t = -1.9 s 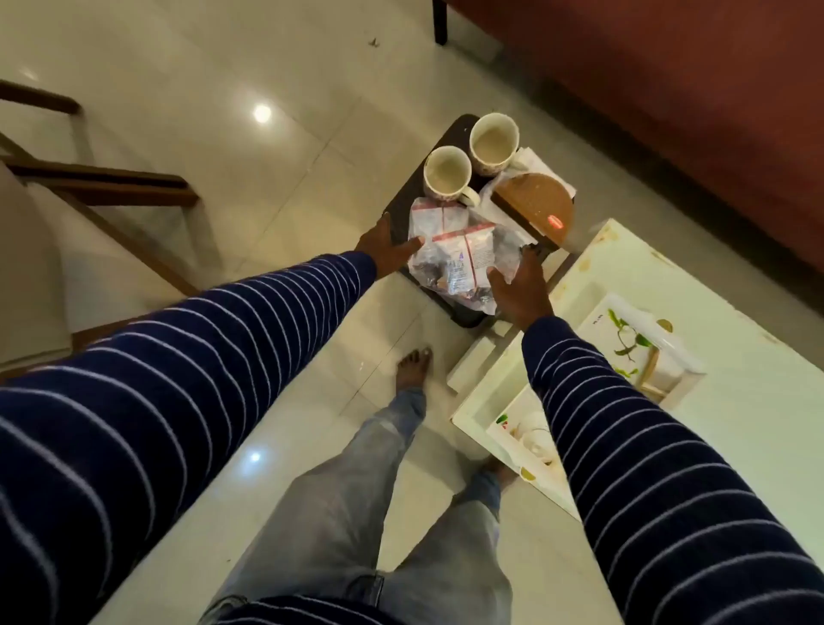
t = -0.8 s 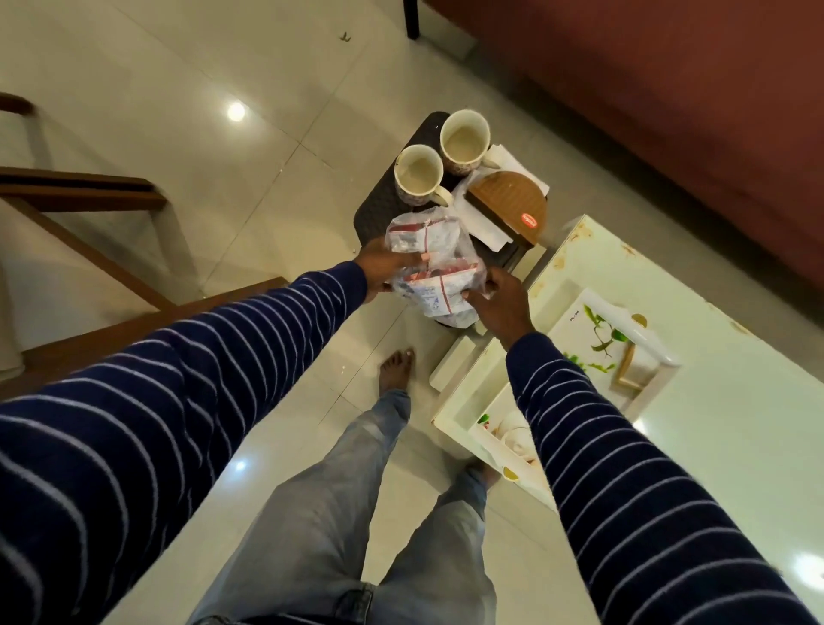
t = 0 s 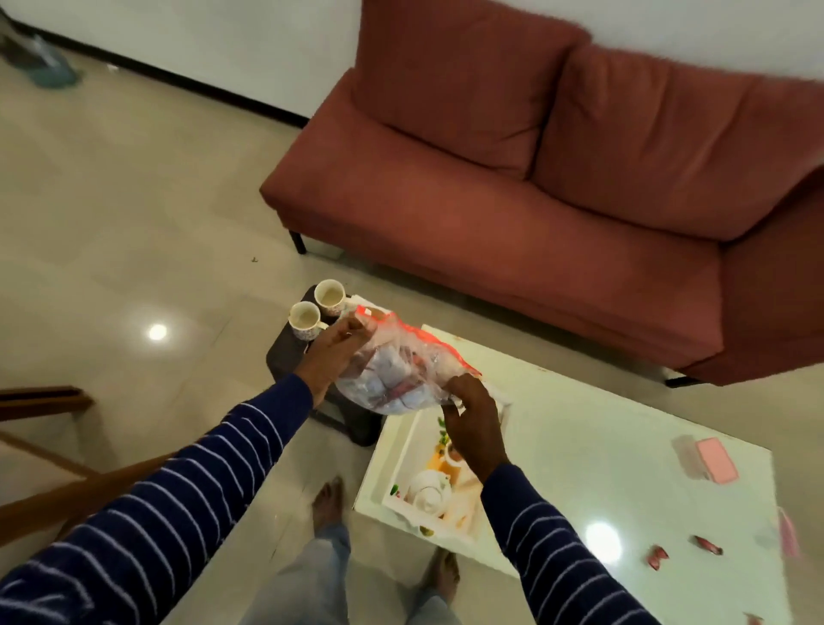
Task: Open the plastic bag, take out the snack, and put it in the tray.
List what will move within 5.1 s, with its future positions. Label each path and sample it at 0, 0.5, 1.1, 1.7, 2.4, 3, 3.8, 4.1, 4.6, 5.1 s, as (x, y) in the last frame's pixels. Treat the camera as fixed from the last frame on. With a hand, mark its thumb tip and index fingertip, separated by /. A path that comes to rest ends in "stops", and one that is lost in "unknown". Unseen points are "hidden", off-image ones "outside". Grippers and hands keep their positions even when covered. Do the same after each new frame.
clear plastic bag with red zip: (402, 365) (582, 356) (745, 305) outside outside outside outside outside outside outside
red and yellow Aloo Bhujia packet: hidden hidden hidden (813, 259) outside outside outside outside hidden hidden
red and yellow Aloo Bhujia packet: hidden hidden hidden (784, 378) outside outside outside outside hidden hidden
left hand: (373, 329)/(378, 329) (524, 305)/(536, 290) (745, 171)/(775, 156) outside unknown
right hand: (451, 405)/(446, 392) (611, 417)/(619, 415) outside outside unknown

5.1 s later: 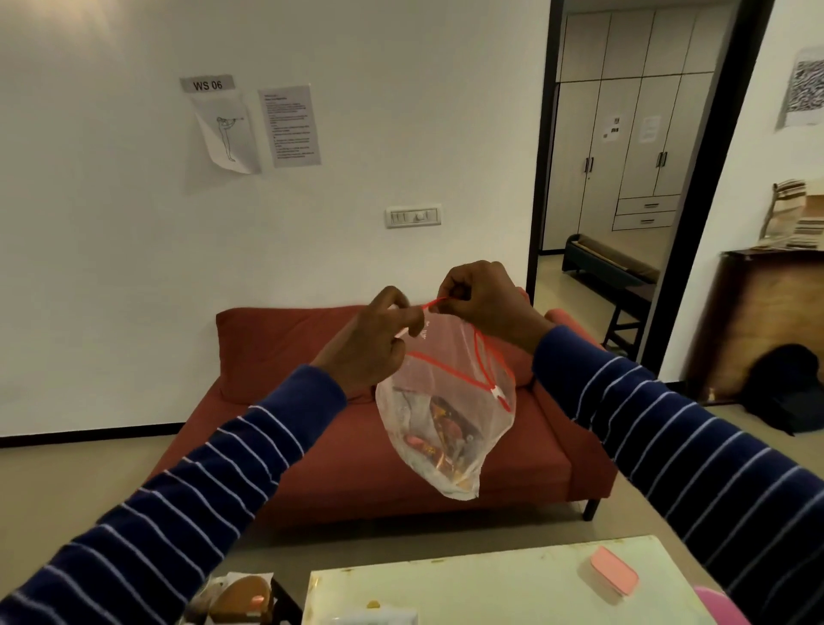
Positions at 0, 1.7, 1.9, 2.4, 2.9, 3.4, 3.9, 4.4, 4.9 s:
clear plastic bag with red zip: (444, 402) (400, 447) (390, 460) (412, 466) (426, 472) (401, 446) (395, 445) (375, 445) (308, 553)
red and yellow Aloo Bhujia packet: hidden (400, 443) (411, 403) (405, 365) (413, 349) (385, 318) (382, 313) (438, 342) (406, 460)
red and yellow Aloo Bhujia packet: hidden (410, 496) (382, 516) (397, 515) (406, 527) (387, 486) (389, 499) (366, 495) hidden
left hand: (393, 338)/(415, 338) (383, 392)/(390, 371) (369, 405)/(378, 393) (379, 407)/(391, 405) (390, 360)/(401, 363) (374, 344)/(388, 345) (373, 347)/(375, 346) (350, 395)/(355, 364) (258, 564)/(272, 515)
right hand: (431, 309)/(442, 304) (400, 393)/(392, 387) (411, 373)/(406, 372) (405, 329)/(400, 335) (419, 294)/(403, 294) (372, 357)/(378, 333) (387, 339)/(390, 325) (447, 365)/(449, 350) (414, 484)/(409, 479)

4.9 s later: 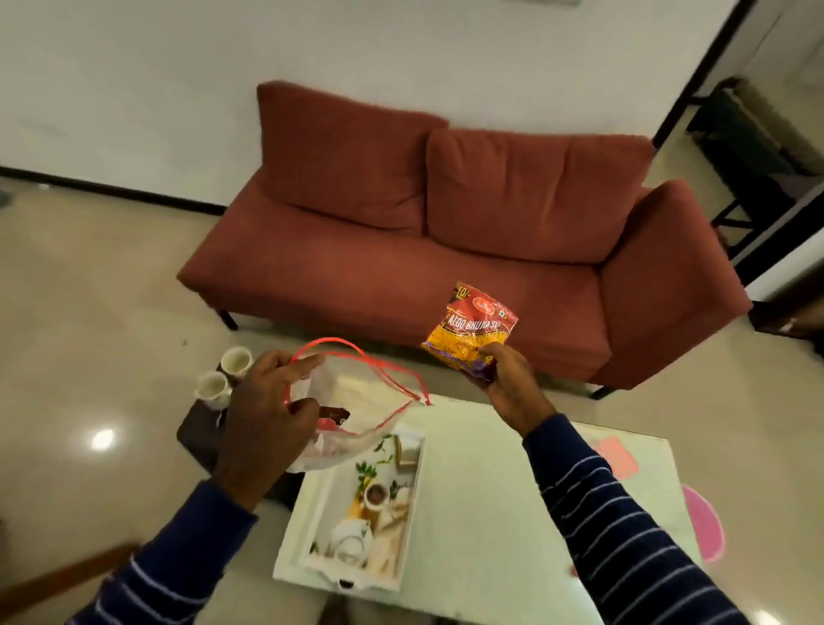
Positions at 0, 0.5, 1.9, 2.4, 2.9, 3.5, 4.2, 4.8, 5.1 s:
clear plastic bag with red zip: (350, 410) (323, 488) (350, 459) (407, 457) (382, 457) (379, 436) (392, 475) (428, 463) (395, 497)
red and yellow Aloo Bhujia packet: (472, 331) (383, 410) (365, 427) stops
black and white salted peanuts packet: hidden hidden hidden hidden (378, 468) (398, 369) (368, 369) (410, 338) (406, 323)
red and yellow Aloo Bhujia packet: hidden hidden hidden hidden hidden (366, 464) (380, 503) hidden hidden
left hand: (295, 406)/(314, 361) (276, 510)/(291, 479) (347, 476)/(341, 430) (403, 474)/(410, 410) (364, 439)/(373, 393) (356, 379)/(368, 382) (344, 347)/(403, 376) (382, 381)/(406, 425) (368, 437)/(378, 460)
right hand: (471, 356)/(466, 348) (386, 429)/(385, 423) (364, 456)/(340, 464) unknown

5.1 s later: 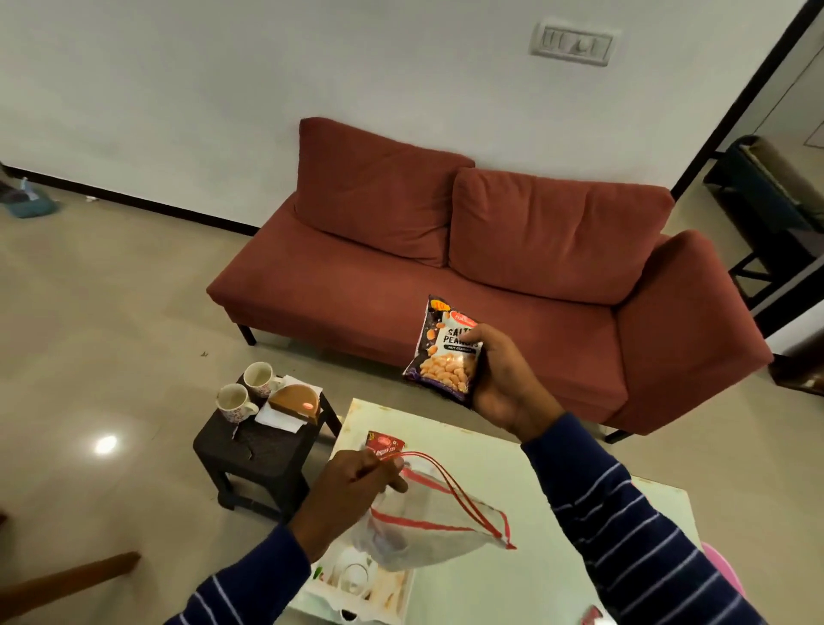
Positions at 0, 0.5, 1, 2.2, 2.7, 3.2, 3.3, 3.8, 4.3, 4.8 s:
clear plastic bag with red zip: (425, 518) (395, 526) (396, 565) (401, 506) (413, 555) (404, 549) (404, 559) (466, 536) (503, 587) (411, 487)
black and white salted peanuts packet: (445, 350) (421, 386) (420, 454) stops
red and yellow Aloo Bhujia packet: hidden hidden hidden hidden hidden (412, 555) (427, 547) (493, 432) (481, 436) (461, 421)
left hand: (401, 457)/(409, 480) (375, 529)/(380, 518) (367, 586)/(377, 562) (390, 519)/(403, 478) (476, 594)/(460, 572) (398, 531)/(399, 479) (386, 520)/(389, 474) (393, 441)/(452, 487) (447, 464)/(454, 445) (421, 505)/(411, 491)
right hand: (454, 343)/(432, 339) (427, 393)/(420, 387) (423, 463)/(421, 456) (386, 498)/(371, 490) unknown

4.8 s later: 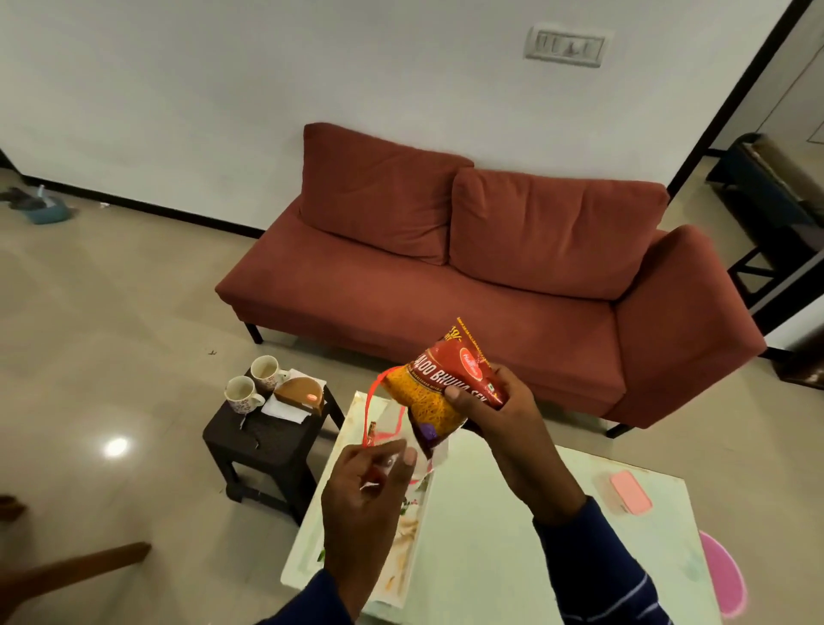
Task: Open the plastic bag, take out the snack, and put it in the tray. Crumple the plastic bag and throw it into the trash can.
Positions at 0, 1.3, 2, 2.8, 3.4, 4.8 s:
clear plastic bag with red zip: (399, 445) (337, 540) (338, 475) (435, 302) (492, 293) (681, 287)
red and yellow Aloo Bhujia packet: (444, 385) (387, 463) stops
left hand: (407, 458)/(400, 449) (332, 529)/(327, 508) (332, 433)/(328, 442) (375, 262)/(361, 223) (516, 277)/(481, 255) (720, 297)/(698, 256)
right hand: (449, 392)/(462, 369) (385, 465)/(393, 455) (402, 427)/(394, 444) (499, 286)/(484, 265) (469, 301)/(457, 298) (736, 310)/(721, 263)

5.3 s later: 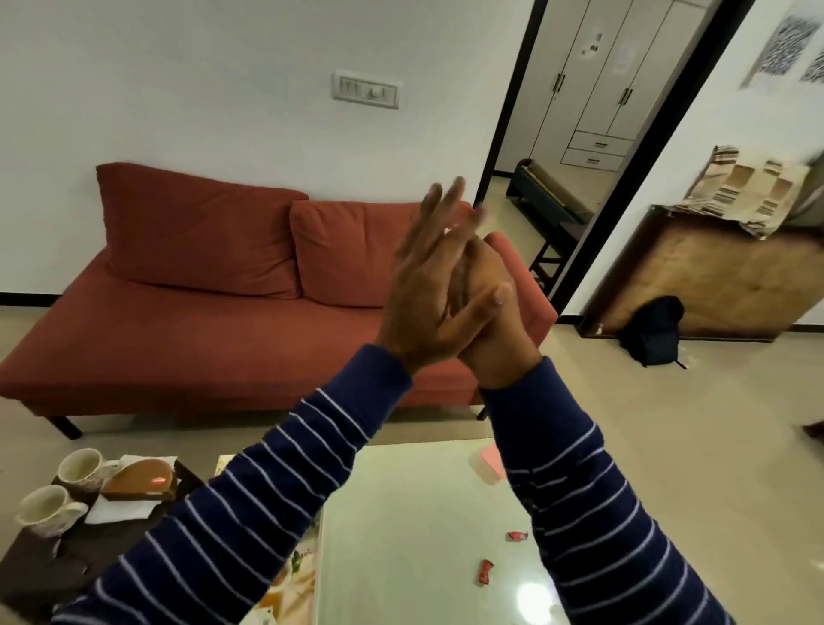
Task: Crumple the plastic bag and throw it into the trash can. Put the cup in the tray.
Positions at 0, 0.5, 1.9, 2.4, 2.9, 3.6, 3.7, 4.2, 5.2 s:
clear plastic bag with red zip: (485, 263) (547, 242) (669, 501) (625, 481) (583, 496) (570, 509) stops
left hand: (494, 253)/(478, 211) (566, 228)/(565, 260) (671, 460)/(685, 477) (636, 504)/(632, 509) (606, 518)/(599, 521) (640, 521)/(633, 516) (631, 530)/(622, 525) (578, 584)/(568, 578) outside/(222, 612)
right hand: (459, 242)/(435, 238) (583, 245)/(548, 240) (693, 506)/(688, 501) (643, 475)/(634, 474) (591, 489)/(580, 479) (646, 470)/(634, 462) (642, 475)/(631, 468) (622, 504)/(610, 488) (425, 550)/(419, 528)

